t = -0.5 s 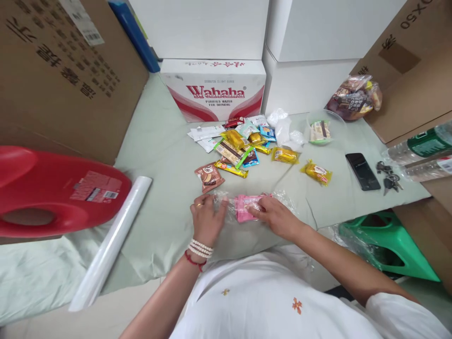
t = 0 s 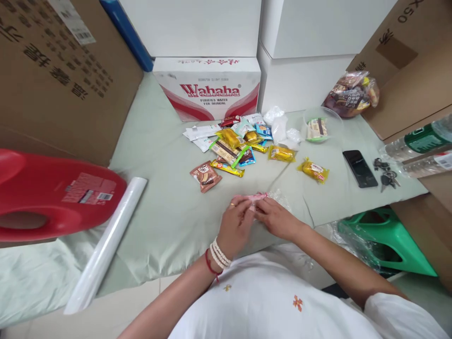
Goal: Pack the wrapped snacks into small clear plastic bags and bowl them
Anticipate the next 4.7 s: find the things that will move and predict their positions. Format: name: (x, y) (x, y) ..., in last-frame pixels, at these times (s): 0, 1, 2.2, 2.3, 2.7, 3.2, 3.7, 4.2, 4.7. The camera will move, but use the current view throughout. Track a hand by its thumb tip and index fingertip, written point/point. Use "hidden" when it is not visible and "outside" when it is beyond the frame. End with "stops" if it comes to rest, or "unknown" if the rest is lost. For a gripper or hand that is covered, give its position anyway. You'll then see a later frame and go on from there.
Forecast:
pink snack packet: (255, 202) (253, 205) (247, 202) (247, 202) (265, 179) (292, 146) (311, 123) stops
clear plastic wrap: (258, 202) (263, 205) (246, 202) (246, 202) (265, 178) (293, 145) (312, 123) stops
clear plastic wrap: (280, 133) (280, 133) (280, 133) (280, 133) (280, 133) (280, 133) (280, 133) (294, 143) (266, 180)
left hand: (250, 207)/(256, 204) (253, 220)/(262, 205) (233, 222)/(247, 213) (230, 222)/(245, 212) (206, 222)/(216, 215) (195, 236)/(207, 228) (197, 232)/(206, 229) (222, 207)/(226, 204) (265, 186)/(266, 188)
right hand: (256, 216)/(248, 215) (284, 185)/(284, 181) (248, 216)/(242, 202) (250, 218)/(242, 204) (280, 186)/(272, 182) unknown

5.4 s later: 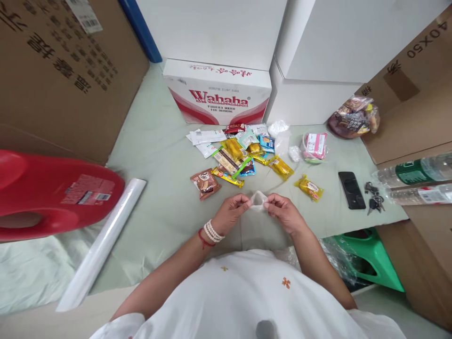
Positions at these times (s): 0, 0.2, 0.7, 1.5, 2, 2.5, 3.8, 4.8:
clear plastic wrap: (258, 201) (259, 216) (248, 203) (255, 202) (249, 214) (250, 216) (254, 221) (243, 223)
left hand: (255, 203)/(251, 208) (247, 212)/(243, 217) (234, 206)/(233, 210) (245, 184)/(239, 185) (246, 197)/(241, 200) (244, 199)/(235, 194) (252, 194)/(250, 200) (242, 197)/(237, 201)
right hand: (264, 204)/(266, 206) (270, 196)/(272, 198) (254, 197)/(256, 201) (291, 216)/(283, 216) (261, 193)/(261, 194) (256, 199)/(253, 201) (258, 203)/(255, 203) (256, 200)/(257, 203)

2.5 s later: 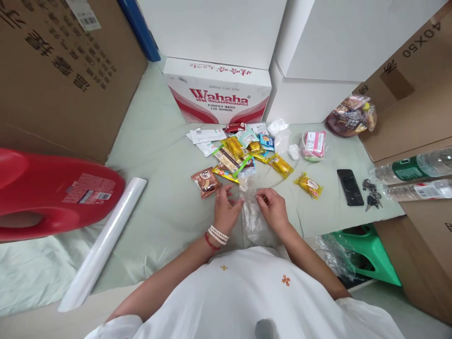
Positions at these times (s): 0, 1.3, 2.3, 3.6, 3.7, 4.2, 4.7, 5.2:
clear plastic wrap: (251, 213) (255, 218) (244, 220) (267, 203) (266, 202) (244, 211) (257, 210) (250, 215)
left hand: (245, 196)/(236, 191) (253, 192)/(251, 198) (243, 195)/(238, 199) (241, 192)/(232, 186) (244, 187)/(236, 188) (210, 210)/(203, 214) (229, 214)/(235, 198) (228, 220)/(233, 205)
right hand: (256, 196)/(254, 198) (259, 200)/(256, 200) (257, 197)/(258, 200) (288, 189)/(288, 194) (286, 188)/(287, 193) (274, 187)/(276, 192) (285, 192)/(286, 196) (226, 161)/(231, 157)

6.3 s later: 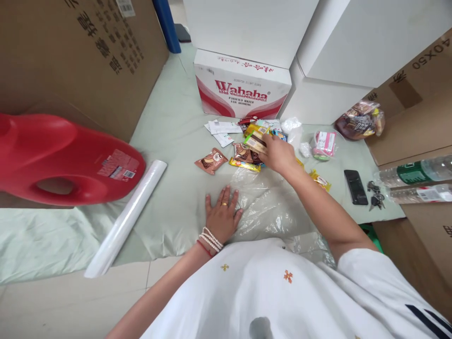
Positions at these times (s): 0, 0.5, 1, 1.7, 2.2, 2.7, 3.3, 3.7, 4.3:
clear plastic wrap: (261, 205) (265, 205) (271, 198) (264, 193) (265, 196) (268, 198) (273, 196) (263, 193) (266, 189)
green-edged wafer packet: (256, 142) (261, 201) (266, 200) (268, 196) (266, 195) (264, 198) (268, 196) (262, 193) (265, 189)
left hand: (240, 209)/(238, 193) (232, 222)/(237, 202) (234, 200)/(232, 203) (253, 201)/(263, 194) (249, 204)/(259, 200) (241, 191)/(236, 191) (260, 212)/(265, 198) (258, 210)/(267, 201) (239, 199)/(238, 185)
right hand: (262, 154)/(263, 142) (269, 219)/(263, 199) (293, 214)/(287, 217) (265, 176)/(263, 170) (264, 210)/(259, 210) (264, 210)/(257, 210) (286, 199)/(285, 193) (270, 193)/(267, 195) (266, 198)/(259, 190)

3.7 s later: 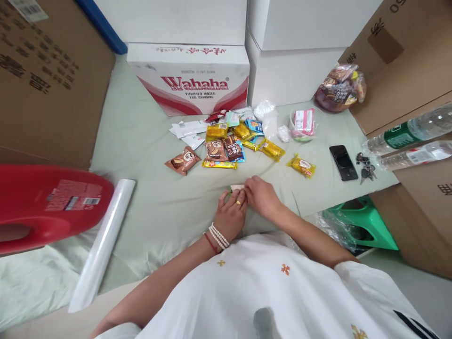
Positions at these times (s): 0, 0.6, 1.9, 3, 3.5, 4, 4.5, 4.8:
clear plastic wrap: (240, 191) (244, 187) (316, 120) stops
green-edged wafer packet: (240, 191) (243, 187) (316, 120) stops
clear plastic wrap: (283, 134) (283, 134) (281, 136) (247, 184) (233, 180) (225, 187) (208, 196) (208, 194)
left hand: (241, 208)/(250, 197) (216, 203)/(214, 188) (182, 224)/(183, 222) (234, 196)/(234, 203) (230, 192)/(234, 198) (199, 190)/(198, 195) (189, 206)/(191, 214) (208, 217)/(208, 223)
right hand: (250, 188)/(248, 191) (248, 194)/(241, 187) (286, 142)/(284, 142) (267, 176)/(268, 179) (235, 191)/(237, 193) (252, 186)/(254, 188) (240, 203)/(241, 201) (237, 208)/(237, 213)

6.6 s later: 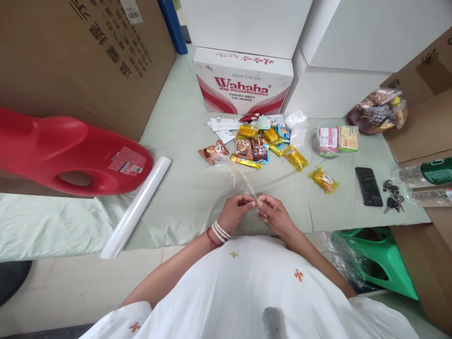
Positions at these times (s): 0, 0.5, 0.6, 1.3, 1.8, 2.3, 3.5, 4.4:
clear plastic wrap: (245, 187) (245, 188) (245, 188) (246, 189) (249, 191) (253, 194) (245, 185) (266, 196)
left hand: (258, 203)/(254, 204) (255, 202)/(251, 206) (257, 204)/(252, 206) (254, 202)/(251, 206) (250, 200)/(246, 202) (254, 192)/(252, 196) (226, 173)/(226, 182) (258, 183)/(254, 187)
right hand: (258, 202)/(259, 206) (259, 201)/(260, 205) (258, 201)/(259, 205) (254, 203)/(256, 207) (259, 202)/(259, 206) (257, 204)/(258, 209) (262, 192)/(262, 197) (292, 199)/(286, 200)

